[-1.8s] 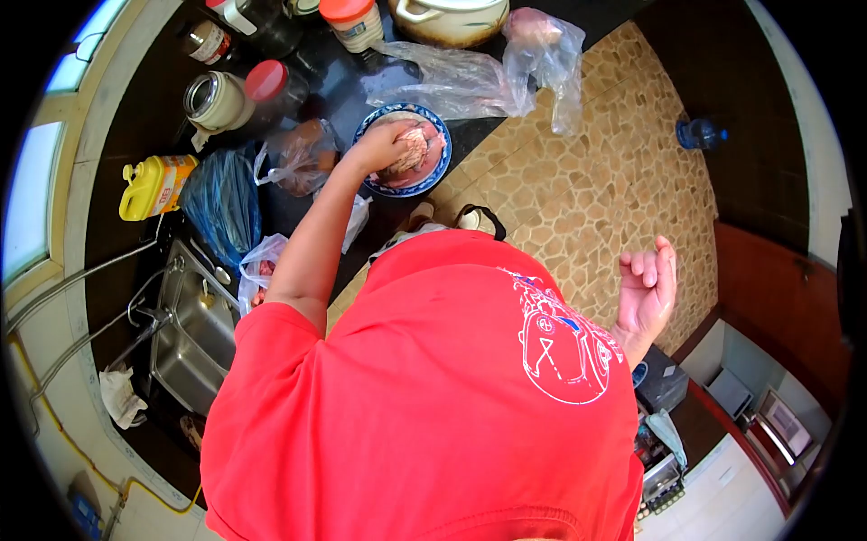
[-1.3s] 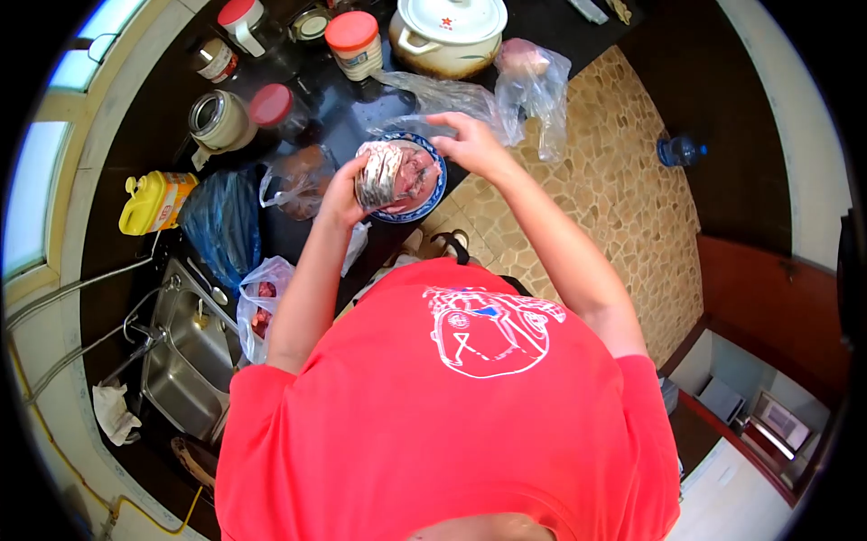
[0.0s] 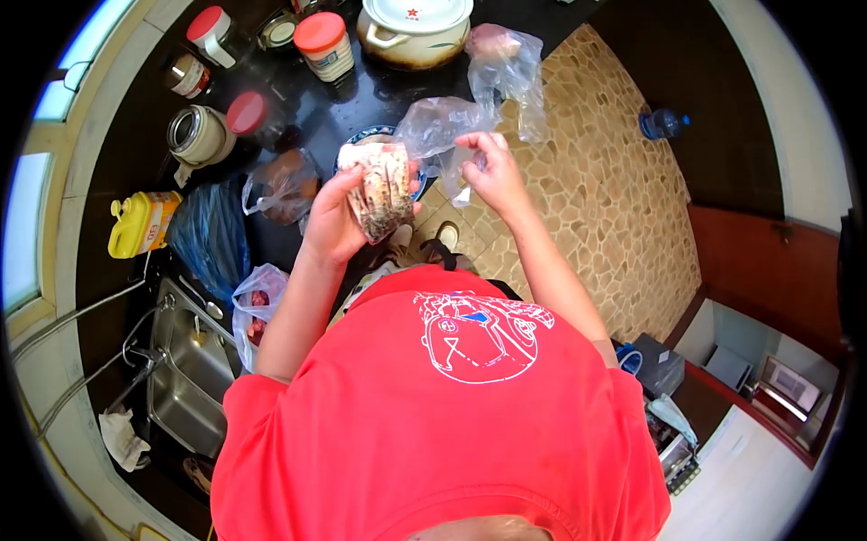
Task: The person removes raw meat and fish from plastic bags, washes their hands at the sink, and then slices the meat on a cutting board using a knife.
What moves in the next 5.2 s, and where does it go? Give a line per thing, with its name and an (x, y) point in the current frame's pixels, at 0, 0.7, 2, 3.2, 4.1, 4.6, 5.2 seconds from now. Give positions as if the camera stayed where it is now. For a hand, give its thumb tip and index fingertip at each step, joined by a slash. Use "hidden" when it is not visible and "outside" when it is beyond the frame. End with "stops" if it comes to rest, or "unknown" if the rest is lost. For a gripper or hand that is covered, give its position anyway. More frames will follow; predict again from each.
raw fish chunk with skin: (378, 192) (420, 196) (420, 92) (419, 123) (447, 132) (453, 128) (499, 146)
thin clear plastic bag: (440, 131) (466, 142) (441, 115) (404, 144) (426, 124) (438, 118) (468, 128)
left hand: (358, 168)/(395, 150) (431, 175)/(438, 165) (424, 78)/(434, 74) (374, 197)/(346, 188) (399, 106)/(399, 118) (421, 80)/(417, 85) (493, 184)/(468, 96)
right hand: (468, 164)/(464, 142) (456, 188)/(406, 157) (490, 191)/(463, 166) (489, 113)/(475, 89) (448, 120)/(433, 83) (431, 82)/(429, 74) (442, 21)/(432, 14)

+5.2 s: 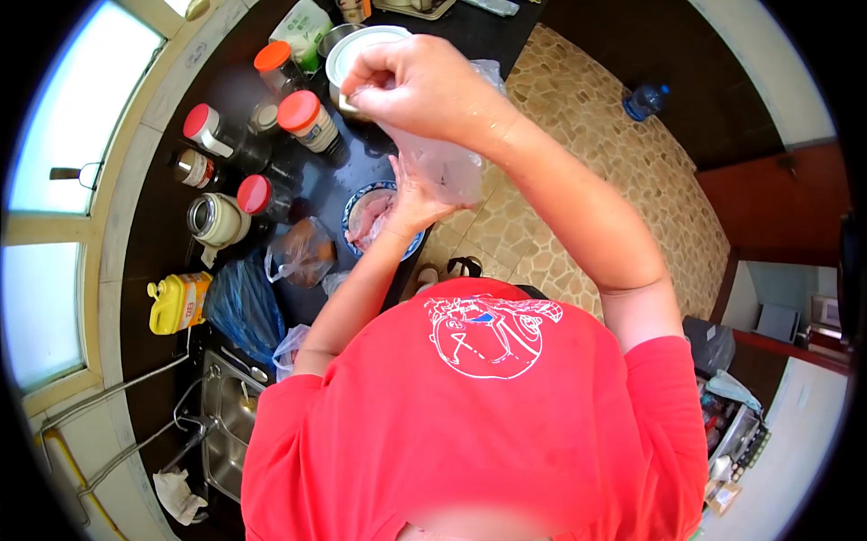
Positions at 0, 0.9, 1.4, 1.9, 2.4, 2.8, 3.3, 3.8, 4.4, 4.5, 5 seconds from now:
raw fish chunk with skin: (444, 176) (480, 207) (492, 179) (489, 176) (539, 138) (579, 110) (546, 158) hidden hidden hidden hidden
thin clear plastic bag: (440, 165) (468, 132) (481, 147) (499, 136) (506, 121) (548, 115) (539, 136) (544, 142) (491, 166) stops
left hand: (474, 209)/(431, 137) (489, 172)/(499, 154) (494, 161)/(500, 141) (504, 136)/(495, 137) (465, 119)/(457, 112) (561, 111)/(558, 102) (552, 128)/(554, 120) (529, 157)/(532, 145) (485, 168)/(486, 164) (484, 169)/(484, 163) (488, 169)/(497, 164)
right hand: (362, 93)/(355, 88) (434, 108)/(434, 110) (453, 70)/(444, 76) (551, 67)/(535, 75) (555, 114)/(546, 124) (524, 154)/(508, 149) (559, 132)/(554, 132) (544, 134)/(547, 123) (481, 191)/(487, 163) (485, 185)/(488, 162) (504, 160)/(511, 151)

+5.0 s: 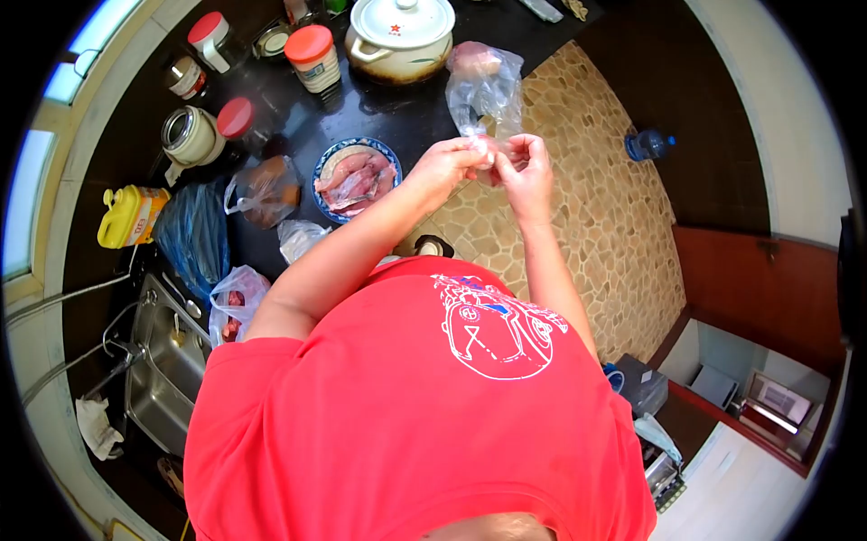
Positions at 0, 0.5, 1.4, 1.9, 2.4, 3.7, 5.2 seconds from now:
raw fish chunk with skin: hidden hidden hidden hidden (416, 123) (392, 121) (392, 121)
thin clear plastic bag: (485, 156) (488, 159) (458, 155) (430, 126) (412, 118) (386, 121) (386, 121)
large clear bag with pink meat: (484, 85) (484, 85) (484, 85) (484, 85) (484, 86) (476, 79) (498, 48)
small knotted bag of pale food: (301, 239) (301, 239) (301, 239) (301, 239) (301, 239) (301, 239) (442, 114)
left hand: (485, 154)/(495, 153) (492, 169)/(502, 166) (460, 166)/(460, 149) (434, 145)/(433, 101) (400, 98)/(399, 101) (328, 251)/(294, 234) (431, 93)/(427, 101)
right hand: (504, 151)/(513, 145) (500, 167)/(506, 164) (476, 160)/(483, 153) (432, 118)/(441, 105) (507, 132)/(522, 127) (513, 98)/(511, 93) (560, 2)/(556, 0)

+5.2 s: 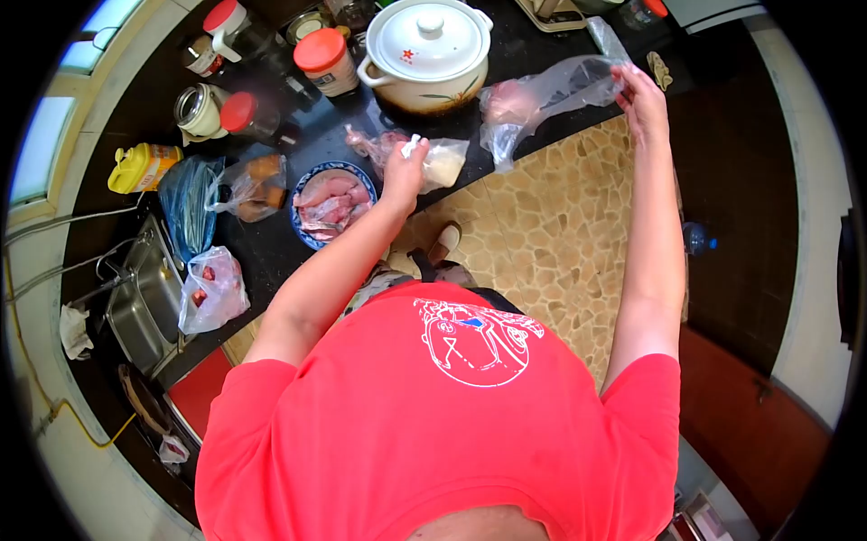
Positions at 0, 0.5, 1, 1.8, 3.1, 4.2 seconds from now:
large clear bag with pink meat: (535, 101) (539, 112) (534, 142) stops
left hand: (425, 142)/(422, 147) (414, 161)/(404, 153) (265, 234)/(269, 232) (255, 257)/(262, 254) (169, 382)/(169, 379) (156, 436)/(157, 435)
right hand: (624, 68)/(620, 64) (597, 93)/(612, 79) (572, 217)/(600, 213) (480, 246)/(498, 228) (187, 310)/(188, 296) (148, 347)/(147, 330)

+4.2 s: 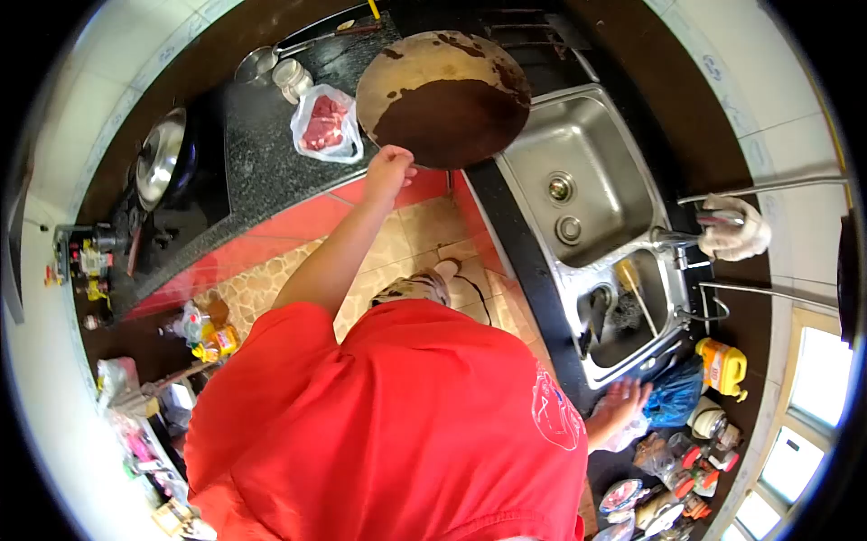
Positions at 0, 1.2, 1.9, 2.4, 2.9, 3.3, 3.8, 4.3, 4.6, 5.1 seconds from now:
left hand: (411, 155)/(413, 158) (438, 125)/(434, 131) (618, 216)/(610, 219) (649, 211)/(648, 226) (636, 217)/(641, 208) (635, 220)/(632, 230) (631, 217)/(626, 225) (628, 236)/(637, 236) (637, 231)/(643, 229) (607, 232)/(611, 217)
right hand: (639, 384)/(650, 383) (476, 371)/(489, 370) (697, 249)/(695, 256) (658, 228)/(644, 209) (637, 227)/(624, 208) (638, 238)/(633, 223) (628, 216)/(628, 215) (633, 215)/(626, 211) (648, 225)/(636, 221) (706, 257)/(696, 255)

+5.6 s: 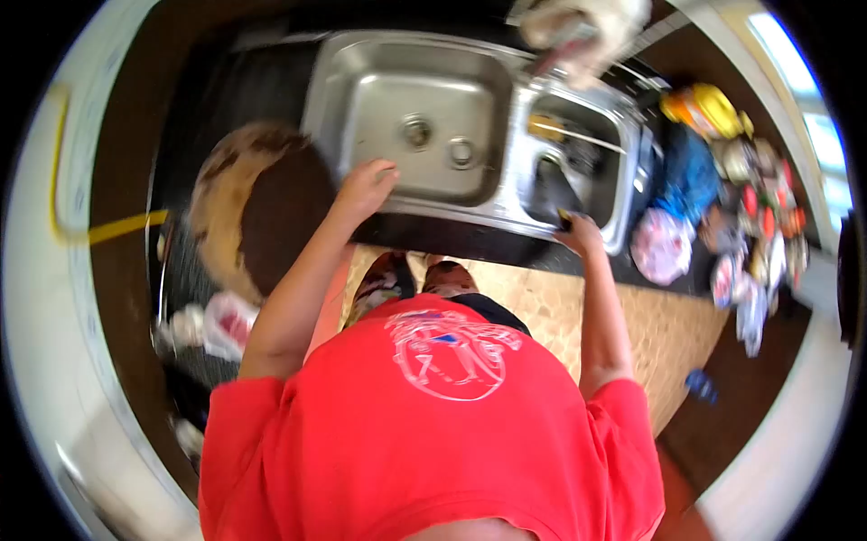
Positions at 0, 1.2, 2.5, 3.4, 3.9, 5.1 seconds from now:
cleaver with black and yellow handle: (558, 196) (274, 207) (237, 247) stops
long strip of raw red meat: (236, 326) (242, 322) (213, 345) (181, 360) (170, 371) (139, 406)
white plastic bag: (229, 326) (229, 326) (229, 326) (244, 325) (253, 319) (250, 321)
left hand: (396, 175)/(393, 167) (235, 320)/(221, 315) (202, 358)/(193, 350) (155, 359)/(159, 360) (138, 375)/(141, 374) (90, 460)/(88, 452)
right hand: (554, 232)/(567, 221) (306, 239)/(295, 216) (258, 309)/(245, 290) (270, 339)/(263, 338) (278, 327)/(271, 322) (249, 305)/(250, 300)

